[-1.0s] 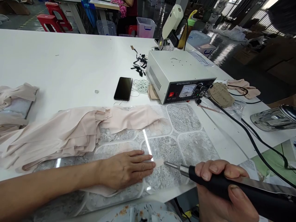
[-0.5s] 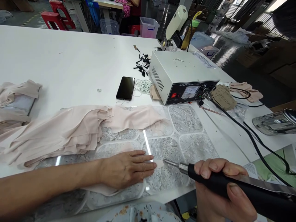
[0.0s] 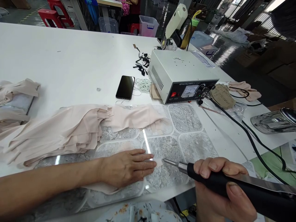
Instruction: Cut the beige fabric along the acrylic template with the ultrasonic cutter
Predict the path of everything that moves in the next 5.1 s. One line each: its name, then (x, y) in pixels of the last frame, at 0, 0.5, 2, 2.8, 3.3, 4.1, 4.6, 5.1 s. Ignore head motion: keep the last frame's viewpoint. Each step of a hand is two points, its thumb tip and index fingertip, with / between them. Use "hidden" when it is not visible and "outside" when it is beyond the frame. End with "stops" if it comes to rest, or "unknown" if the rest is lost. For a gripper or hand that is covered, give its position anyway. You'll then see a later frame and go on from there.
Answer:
black handheld ultrasonic cutter: (239, 187) (233, 188) (242, 199) (260, 200) (277, 199) (241, 210) (236, 202) (241, 196)
single beige fabric piece: (118, 168) (117, 168) (115, 177) (118, 167) (118, 165) (118, 167) stops
left hand: (144, 178)/(155, 172) (145, 178)/(155, 172) (143, 173)/(155, 168) (141, 169)/(155, 163) (141, 170)/(161, 165) (143, 170)/(159, 167) (147, 172)/(161, 170) (141, 171)/(146, 171)
right hand: (231, 184)/(228, 173) (217, 182)/(216, 176) (224, 188)/(225, 180) (222, 177)/(224, 170) (226, 174)/(226, 165) (220, 196)/(218, 184) (224, 192)/(223, 180) (219, 180)/(221, 172)

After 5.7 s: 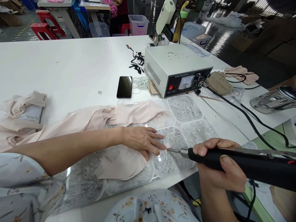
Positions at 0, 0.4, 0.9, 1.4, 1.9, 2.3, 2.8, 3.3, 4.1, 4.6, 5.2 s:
black handheld ultrasonic cutter: (238, 164) (233, 170) (229, 168) (224, 171) (216, 173) (213, 175) (209, 175) (207, 177) (255, 179) (255, 167) (229, 152)
single beige fabric piece: (127, 160) (127, 159) (127, 159) (128, 159) (128, 160) (129, 161) (129, 161) (130, 160) (136, 157) (146, 159) (144, 161)
left hand: (151, 161)/(154, 161) (149, 159)/(152, 159) (149, 160)/(153, 159) (148, 161)/(155, 160) (148, 161)/(154, 161) (148, 160)/(154, 160) (150, 160)/(154, 159) (148, 161)/(153, 161) (166, 188)/(172, 168) (146, 168)/(152, 152) (145, 169)/(153, 151)
right hand: (223, 157)/(221, 147) (217, 163)/(216, 155) (213, 160)/(214, 156) (208, 164)/(208, 158) (204, 167)/(203, 160) (202, 170)/(202, 163) (197, 171)/(197, 166) (193, 173)/(193, 168) (277, 185)/(269, 170) (226, 158)/(223, 149) (209, 148)/(206, 139)

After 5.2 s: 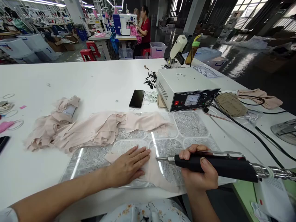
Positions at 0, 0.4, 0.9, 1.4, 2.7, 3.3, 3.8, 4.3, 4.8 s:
black handheld ultrasonic cutter: (220, 166) (218, 163) (215, 159) (211, 155) (212, 157) (212, 157) (212, 155) (211, 155) (209, 153)
right hand: (202, 160)/(200, 151) (204, 158)/(200, 148) (200, 154)/(198, 145) (193, 150)/(191, 142) (196, 151)/(194, 145) (196, 151)/(194, 145) (197, 149)/(197, 143) (193, 148)/(195, 144) (192, 147)/(193, 142)

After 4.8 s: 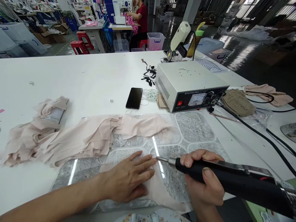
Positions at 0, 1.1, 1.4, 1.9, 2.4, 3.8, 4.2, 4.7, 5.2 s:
black handheld ultrasonic cutter: (230, 179) (242, 185) (244, 185) (244, 186) (244, 185) (252, 193) (253, 193) (255, 193) (259, 197)
single beige fabric piece: (144, 175) (147, 178) (149, 177) (148, 178) (149, 178) (154, 181) (152, 180) (152, 177) (151, 177)
left hand: (143, 190)/(153, 174) (148, 189)/(161, 166) (149, 186)/(161, 165) (152, 190)/(161, 168) (154, 189)/(162, 167) (159, 174)/(165, 165) (160, 175)/(167, 166) (159, 179)/(165, 165) (160, 182)/(164, 168)
right hand: (205, 166)/(206, 160) (217, 173)/(215, 165) (218, 175)/(214, 165) (220, 177)/(215, 168) (219, 178)/(214, 169) (227, 182)/(222, 174) (227, 183)/(222, 173) (230, 184)/(225, 175) (226, 178)/(230, 170)

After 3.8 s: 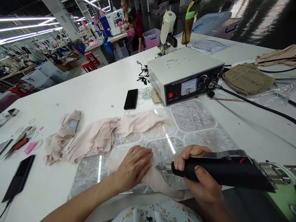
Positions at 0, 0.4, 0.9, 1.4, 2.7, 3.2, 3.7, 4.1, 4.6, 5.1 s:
black handheld ultrasonic cutter: (221, 171) (222, 172) (223, 171) (227, 175) (219, 166) (216, 166) (219, 166) (218, 168) (216, 168) (225, 171)
left hand: (150, 164)/(156, 156) (152, 165)/(158, 157) (152, 169)/(158, 156) (153, 171)/(157, 159) (153, 177)/(160, 166) stops
right hand: (198, 164)/(196, 157) (199, 164)/(196, 157) (201, 165)/(198, 158) (200, 160)/(203, 153) (190, 152)/(193, 145) (188, 151)/(192, 145) (194, 153)/(197, 146) (194, 157)/(195, 151) (194, 158)/(194, 154) (198, 158)/(199, 152)

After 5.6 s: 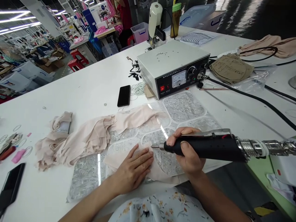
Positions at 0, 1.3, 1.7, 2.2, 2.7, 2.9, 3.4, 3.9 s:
black handheld ultrasonic cutter: (210, 147) (209, 155) (206, 153) (210, 152) (214, 156) (218, 163) (214, 164) (225, 175)
single beige fabric piece: (138, 159) (139, 162) (138, 162) (138, 163) (139, 164) (139, 164) (139, 164) (131, 156)
left hand: (147, 169)/(155, 159) (149, 174)/(156, 166) (149, 174)/(156, 167) (147, 176)/(155, 169) (148, 178)/(156, 172) (148, 179)/(156, 171) (147, 179)/(156, 171) (137, 167)/(147, 162)
right hand: (182, 141)/(184, 135) (189, 150)/(189, 144) (185, 148)/(186, 144) (184, 147)/(185, 140) (192, 151)/(191, 144) (197, 158)/(194, 150) (191, 158)/(192, 154) (214, 169)/(210, 158)

